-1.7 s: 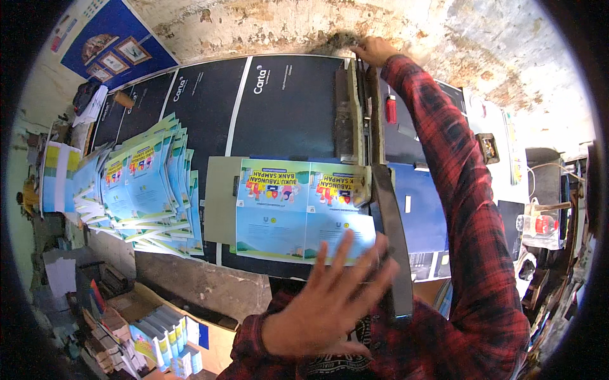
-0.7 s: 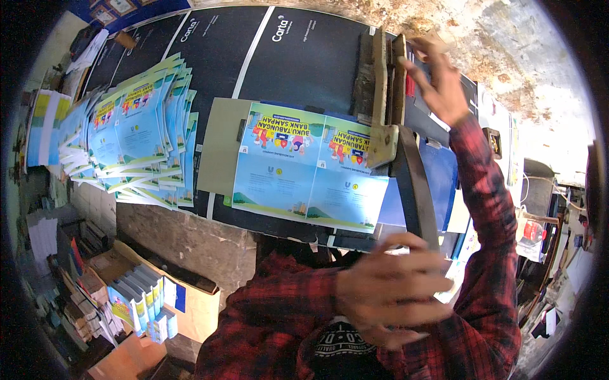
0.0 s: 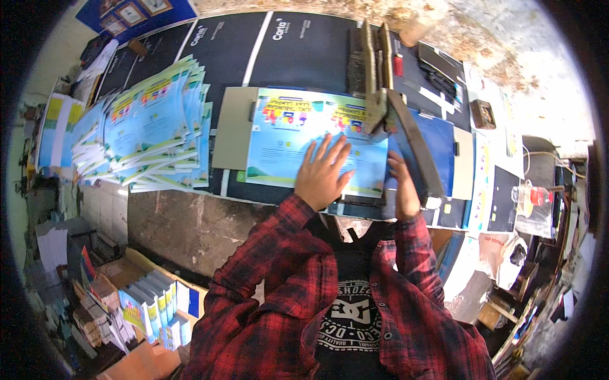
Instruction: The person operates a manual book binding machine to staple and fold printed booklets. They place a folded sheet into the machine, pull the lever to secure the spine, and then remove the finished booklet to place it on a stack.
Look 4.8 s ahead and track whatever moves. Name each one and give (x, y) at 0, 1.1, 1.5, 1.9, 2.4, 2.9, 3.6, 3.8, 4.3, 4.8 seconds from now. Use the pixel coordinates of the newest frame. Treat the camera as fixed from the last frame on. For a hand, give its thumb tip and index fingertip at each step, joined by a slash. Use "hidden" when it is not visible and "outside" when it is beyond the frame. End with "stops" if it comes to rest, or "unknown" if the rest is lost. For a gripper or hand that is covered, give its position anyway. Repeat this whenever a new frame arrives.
blue printed booklet: (319, 142) (318, 142) (316, 143) (316, 143) (319, 142) (319, 143) (317, 144) (321, 144) (337, 146) (345, 147)
metal binding stapler lever: (417, 147) (417, 147) (417, 147) (398, 117) (391, 135) (390, 144) (418, 152) stops
left hand: (352, 173)/(349, 147) (356, 170)/(348, 143) (356, 169)/(347, 143) (352, 168)/(344, 141) (351, 164)/(337, 136) (352, 164)/(338, 138) (345, 159)/(334, 136) (279, 138)/(263, 128) (281, 138)/(271, 138) (350, 173)/(333, 141)
right hand: (398, 160)/(392, 150) (401, 153)/(391, 146) (400, 152)/(395, 143) (377, 126)/(399, 81) (367, 154)/(401, 116) (360, 168)/(401, 124) (423, 127)/(423, 102) (385, 166)/(393, 149) (385, 176)/(396, 155) (393, 172)/(403, 152)

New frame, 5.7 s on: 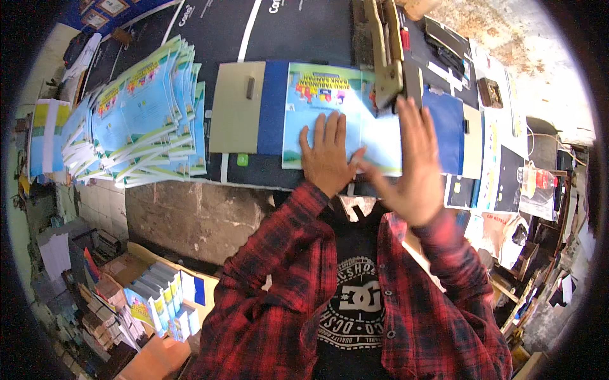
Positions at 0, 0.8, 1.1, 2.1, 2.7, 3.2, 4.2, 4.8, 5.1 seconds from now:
blue printed booklet: (354, 119) (228, 90) (146, 92) stops
blue printed booklet: (490, 161) (490, 161) (490, 161) (480, 150) (493, 177) (423, 169) (397, 173) (405, 168) (416, 159)
metal binding stapler lever: (412, 95) (440, 126) stops
left hand: (361, 148)/(341, 117) (151, 79)/(151, 74) (31, 152)/(31, 161) (216, 217)/(203, 199) (463, 230)/(478, 180) (373, 165)/(372, 161) (363, 176)/(357, 170) (323, 151)/(321, 148) (333, 163)/(329, 153)
right hand: (375, 153)/(406, 101) (474, 188)/(485, 176) (454, 231)/(464, 222) (477, 159)/(494, 167) (507, 193)/(505, 196) (427, 140)/(430, 134) (448, 180)/(450, 175) (444, 162)/(448, 169) (446, 162)/(451, 168)

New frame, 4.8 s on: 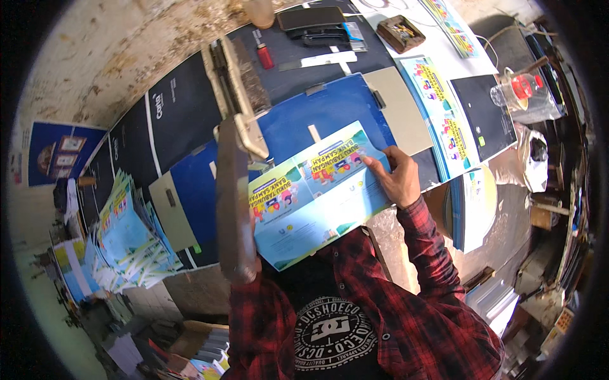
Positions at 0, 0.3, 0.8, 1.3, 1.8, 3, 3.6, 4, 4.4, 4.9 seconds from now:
blue printed booklet: (319, 195) (321, 181) (316, 156) (321, 143) (326, 142) (311, 150) (290, 192) (301, 158) (292, 162) (285, 159)
metal binding stapler lever: (233, 199) (233, 199) (233, 199) (233, 199) (233, 199) (233, 199) (197, 173) (254, 147) (280, 158) (280, 158)
left hand: (244, 216)/(249, 209) (249, 225)/(248, 216) (228, 180)/(231, 174) (232, 178)/(240, 176) (237, 175)/(246, 173) (270, 191)/(252, 174) (282, 186)/(261, 166) (285, 187)/(263, 166) (286, 185)/(273, 160) (259, 191)/(247, 171)
right hand: (366, 159)/(382, 159) (366, 159)/(382, 157) (325, 140)/(339, 116) (304, 144)/(319, 116) (311, 141)/(330, 111) (288, 152)/(298, 116) (175, 199)/(198, 104) (255, 219)/(259, 167) (370, 121)/(397, 92) (348, 132)/(366, 93)

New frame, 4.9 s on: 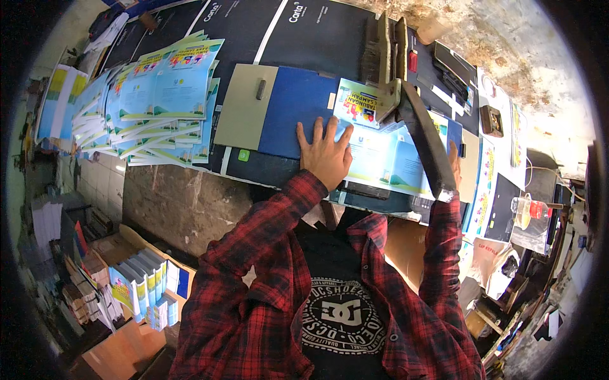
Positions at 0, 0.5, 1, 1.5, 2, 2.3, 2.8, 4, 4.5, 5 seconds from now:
blue printed booklet: (392, 141) (388, 138) (383, 144) (384, 142) (346, 132) (352, 131) (353, 134) (349, 133) (357, 132) (358, 132)
metal binding stapler lever: (428, 140) (428, 140) (405, 123) (431, 144) (431, 144) (431, 144) (431, 144) (431, 144) (431, 144) (409, 115)
left hand: (348, 149)/(351, 126) (343, 147)/(345, 124) (345, 148)/(346, 125) (335, 128)/(323, 118) (271, 112)/(274, 115) (275, 110)/(275, 113) (349, 161)/(344, 125) (289, 114)/(280, 117) (353, 153)/(345, 124) (355, 154)/(346, 125)
right hand: (424, 156)/(452, 140) (456, 102)/(473, 79) (358, 163)/(399, 121) (406, 169)/(430, 142) (347, 159)/(372, 128) (361, 156)/(388, 127) (369, 160)/(392, 127) (380, 161)/(393, 128) (423, 128)/(436, 110) (354, 161)/(396, 121)

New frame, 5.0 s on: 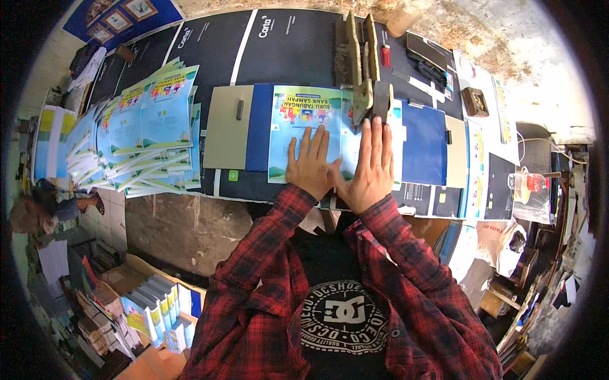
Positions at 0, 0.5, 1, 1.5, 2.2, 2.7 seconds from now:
blue printed booklet: (337, 136) (335, 136) (303, 136) (299, 138) (306, 135) (220, 134)
metal binding stapler lever: (381, 112) (402, 135) (402, 135) (372, 101) (396, 131) (396, 131)
left hand: (337, 158)/(324, 131) (334, 159)/(321, 131) (306, 154)/(291, 130) (301, 155)/(286, 130) (255, 143)/(233, 130) (151, 128)/(151, 141)
right hand: (335, 166)/(368, 120) (409, 140)/(416, 133) (389, 138)/(386, 129) (349, 115)/(382, 53) (389, 133)/(392, 114) (412, 187)/(417, 166)

